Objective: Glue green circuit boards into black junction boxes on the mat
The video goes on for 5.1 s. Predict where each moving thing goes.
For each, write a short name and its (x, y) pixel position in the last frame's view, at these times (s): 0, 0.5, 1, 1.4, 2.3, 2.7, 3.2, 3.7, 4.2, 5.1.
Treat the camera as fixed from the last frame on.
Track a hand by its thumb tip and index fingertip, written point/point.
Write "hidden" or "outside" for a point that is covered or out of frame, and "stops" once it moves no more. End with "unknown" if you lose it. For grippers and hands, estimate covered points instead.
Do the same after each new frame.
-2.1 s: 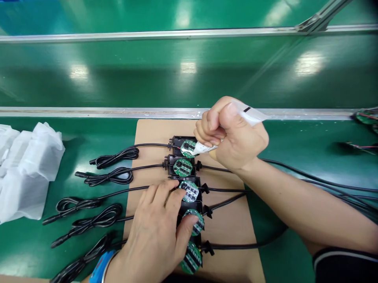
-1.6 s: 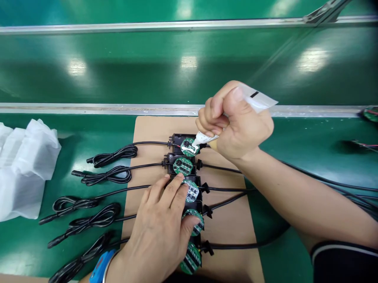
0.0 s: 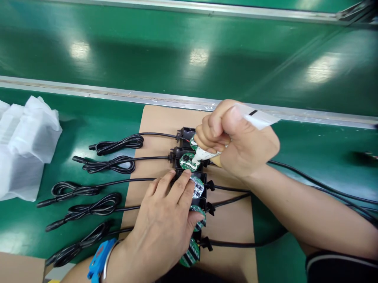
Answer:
white glue tube: (247, 119) (274, 164) (252, 187) (265, 184) hidden outside outside hidden hidden hidden
green circuit board with cables and black box: (199, 217) (199, 217) (199, 217) (199, 217) (193, 223) (195, 222) stops
left hand: (199, 209)/(194, 181) (208, 246)/(203, 214) (201, 240)/(200, 210) (199, 237)/(199, 209) (188, 270)/(196, 249) (188, 265)/(196, 244) (186, 264)/(196, 245) outside outside/(189, 282) outside
right hand: (233, 105)/(223, 140) (280, 134)/(252, 170) (255, 171)/(236, 199) (259, 167)/(245, 192) (267, 270)/(249, 274) (288, 277)/outside (293, 265)/(270, 267) unknown

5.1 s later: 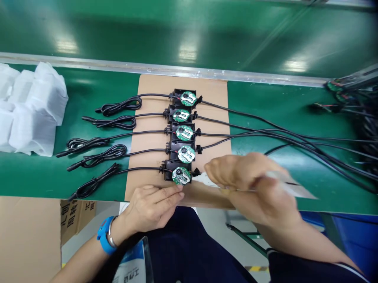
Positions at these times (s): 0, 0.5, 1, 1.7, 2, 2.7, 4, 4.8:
white glue tube: (266, 186) (201, 153) (239, 121) (274, 91) stops
left hand: (174, 202)/(186, 196) (234, 165)/(217, 155) (152, 176)/(163, 169) (160, 174)/(163, 169) (165, 170)/(166, 165) (162, 167)/(166, 166) (171, 183)/(178, 185) (169, 185)/(186, 176)
right hand: (271, 184)/(254, 198) (229, 196)/(241, 178) unknown

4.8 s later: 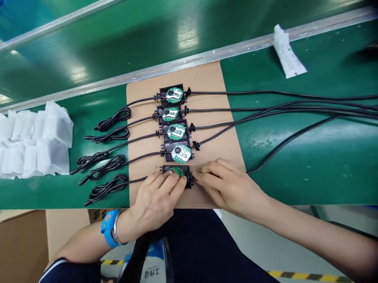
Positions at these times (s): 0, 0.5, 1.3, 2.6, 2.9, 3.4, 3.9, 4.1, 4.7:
left hand: (169, 190)/(186, 177) (171, 192)/(187, 180) (157, 176)/(160, 176) (160, 153)/(160, 153) (159, 153)/(160, 153) (158, 152)/(161, 150) (156, 151)/(160, 154) (158, 152)/(161, 155) (172, 161)/(180, 158)
right hand: (202, 179)/(194, 178) (199, 176)/(197, 184) (166, 195)/(165, 180) (206, 155)/(209, 162) (203, 158)/(209, 166) (193, 158)/(178, 150) (189, 157)/(176, 149) (189, 157)/(179, 151) (199, 159)/(197, 156)

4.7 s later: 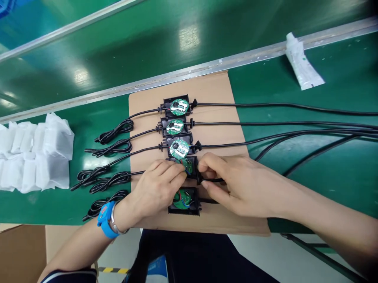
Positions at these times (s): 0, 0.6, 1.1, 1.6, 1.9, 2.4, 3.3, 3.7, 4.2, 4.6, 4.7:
left hand: (178, 180)/(187, 176) (176, 179)/(186, 172) (180, 178)/(191, 168) (176, 180)/(191, 167) (180, 181)/(191, 167) (180, 182)/(192, 164) (157, 150)/(157, 154) (161, 150)/(161, 155) (155, 148)/(158, 151) stops
right hand: (209, 180)/(207, 176) (203, 166)/(206, 174) (204, 164)/(204, 171) (204, 165)/(202, 168) (205, 162)/(196, 165) (207, 162)/(197, 165) (209, 148)/(203, 150) unknown

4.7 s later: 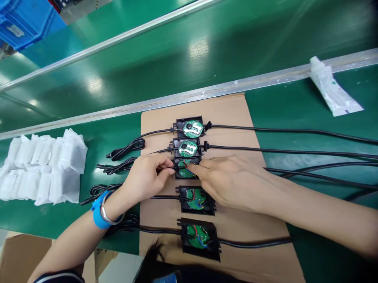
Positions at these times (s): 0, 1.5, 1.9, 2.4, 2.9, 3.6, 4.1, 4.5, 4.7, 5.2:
green circuit board with cables and black box: (187, 168) (191, 167) (192, 168) (193, 165) (191, 163) (194, 180) stops
left hand: (170, 169)/(172, 171) (184, 180)/(193, 178) (187, 180)/(191, 181) (187, 178)/(195, 174) (182, 179)/(199, 169) (161, 155)/(165, 149) (165, 153)/(165, 159) (168, 154)/(169, 155) (167, 154)/(169, 154) (169, 154)/(173, 154)
right hand: (202, 175)/(192, 172) (213, 173)/(228, 185) (210, 173)/(213, 180) (214, 167)/(213, 176) (211, 167)/(208, 172) (219, 153)/(212, 149) (231, 156)/(208, 148) (212, 151)/(197, 150) (204, 154)/(188, 150) (204, 161)/(192, 157)

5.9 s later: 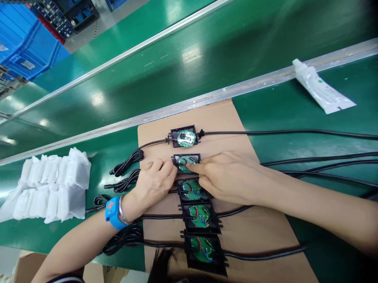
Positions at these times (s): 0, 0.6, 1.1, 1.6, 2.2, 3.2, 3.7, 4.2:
green circuit board with cables and black box: (187, 164) (190, 164) (191, 165) (194, 159) (188, 167) (186, 165) stops
green circuit board with cables and black box: (191, 189) (191, 189) (191, 189) (191, 189) (191, 189) (199, 191) (201, 199) (193, 195)
left hand: (168, 169)/(170, 173) (183, 174)/(186, 173) (182, 175)/(186, 177) (182, 178)/(194, 171) (173, 169)/(184, 160) (200, 212)/(207, 194) (194, 204)/(203, 191) (160, 143)/(164, 143)
right hand: (201, 172)/(194, 171) (214, 172)/(205, 167) (206, 163)/(210, 169) (212, 164)/(211, 170) (207, 164)/(200, 163) (226, 201)/(207, 191) (221, 188)/(216, 193) (217, 137)/(210, 139)

